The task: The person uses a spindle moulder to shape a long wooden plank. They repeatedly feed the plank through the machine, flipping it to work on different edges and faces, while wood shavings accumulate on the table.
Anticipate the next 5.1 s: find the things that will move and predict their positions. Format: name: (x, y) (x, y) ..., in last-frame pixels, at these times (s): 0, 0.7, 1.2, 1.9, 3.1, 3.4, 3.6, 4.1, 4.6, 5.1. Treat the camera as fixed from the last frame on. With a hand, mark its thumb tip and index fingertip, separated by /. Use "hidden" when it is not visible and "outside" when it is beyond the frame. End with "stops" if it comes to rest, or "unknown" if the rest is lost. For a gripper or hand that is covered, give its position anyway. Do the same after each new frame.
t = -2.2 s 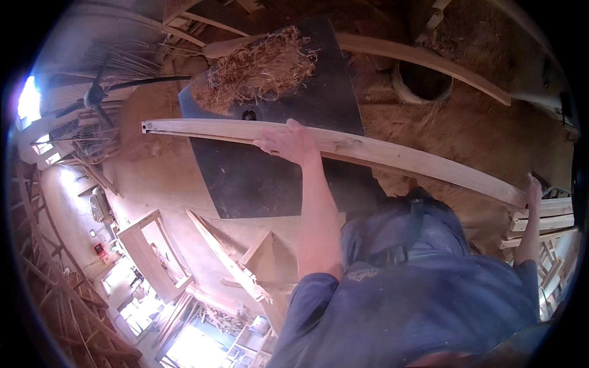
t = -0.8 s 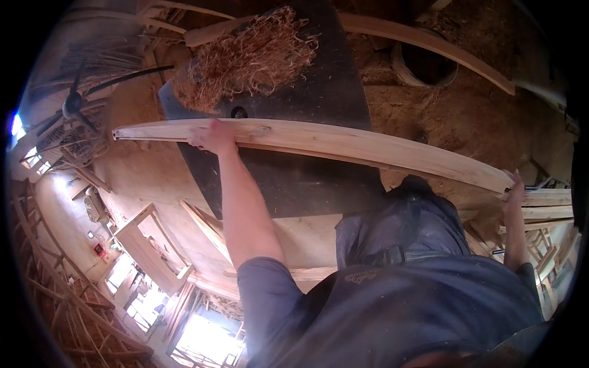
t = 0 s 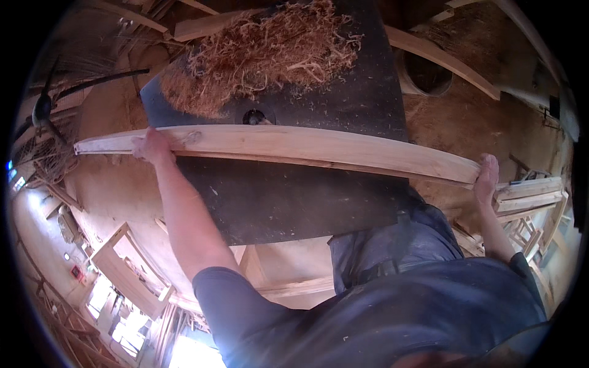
long pale wooden plank: (271, 144) (281, 145) (261, 141) (240, 142) (250, 174) (254, 171) (247, 164) (246, 151) (243, 142) (222, 151)
left hand: (154, 133)/(152, 132) (194, 123)/(168, 136) (163, 131)/(148, 144) (145, 141)/(144, 150) (316, 160)/(321, 154) (156, 187)/(151, 181) (173, 157)/(159, 173) (191, 141)/(162, 149) (173, 135)/(151, 148) (136, 162)/(139, 163)
right hand: (488, 157)/(482, 157) (462, 172)/(468, 144) (430, 149)/(438, 115) (396, 132)/(402, 103) (428, 193)/(424, 168) (427, 195)/(426, 166) (428, 190)/(426, 159) (428, 184)/(420, 159) (415, 167)/(400, 147) (365, 144)/(342, 129)

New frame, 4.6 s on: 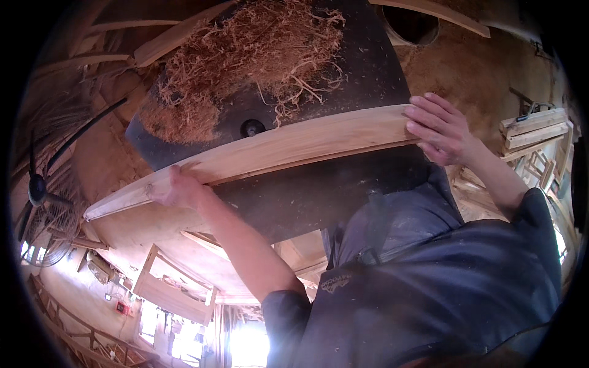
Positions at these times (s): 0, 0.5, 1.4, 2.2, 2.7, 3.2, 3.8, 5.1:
long pale wooden plank: (248, 157) (229, 167) (235, 220) (307, 239) (380, 283) (307, 224) (275, 165) (522, 233)
left hand: (173, 165)/(157, 184) (147, 198)/(149, 197) (201, 267)/(208, 263) (255, 282)/(247, 272) (321, 342)/(298, 331) (401, 260)/(403, 228) (411, 262)/(420, 238) (511, 263)/(526, 244)
right hand: (429, 139)/(411, 124) (375, 128)/(349, 122) (255, 197)/(234, 204) (413, 147)/(404, 147) (486, 163)/(492, 160) (464, 181)/(466, 169) (453, 169)/(455, 164) (501, 232)/(504, 204)

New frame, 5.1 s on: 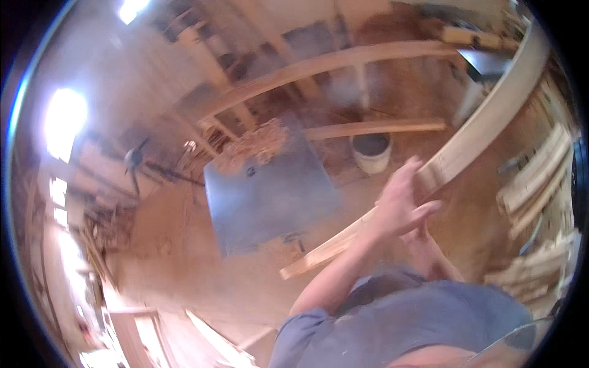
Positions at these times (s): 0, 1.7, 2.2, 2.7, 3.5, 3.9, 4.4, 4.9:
long pale wooden plank: (428, 179) (406, 174) (332, 204) (322, 192) (348, 179) (345, 180) (346, 181) (350, 200)
left hand: (433, 210)/(414, 168) (312, 224)/(303, 202) (270, 200)/(266, 195) (258, 194)/(255, 192) (282, 164)/(278, 167) (281, 163)/(277, 167) (281, 164)/(277, 168) (275, 178)/(272, 180)
right hand: (411, 204)/(399, 183) (424, 171)/(419, 165) (467, 165)/(465, 168) (409, 162)/(406, 167) (466, 171)/(462, 175) (464, 180)/(460, 185) (466, 190)/(460, 195) (464, 208)/(457, 211)

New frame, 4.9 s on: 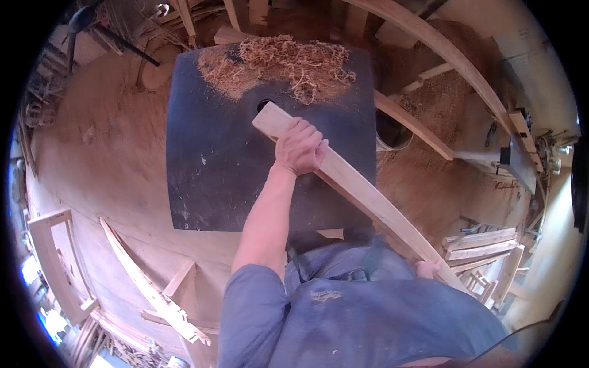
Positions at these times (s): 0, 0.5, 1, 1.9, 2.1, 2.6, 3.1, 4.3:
left hand: (325, 142)/(317, 142) (323, 158)/(321, 150) (337, 135)/(329, 137) (330, 122)/(320, 128) (318, 129)/(310, 134) (314, 147)/(310, 142) (335, 133)/(326, 136) (322, 123)/(313, 131)

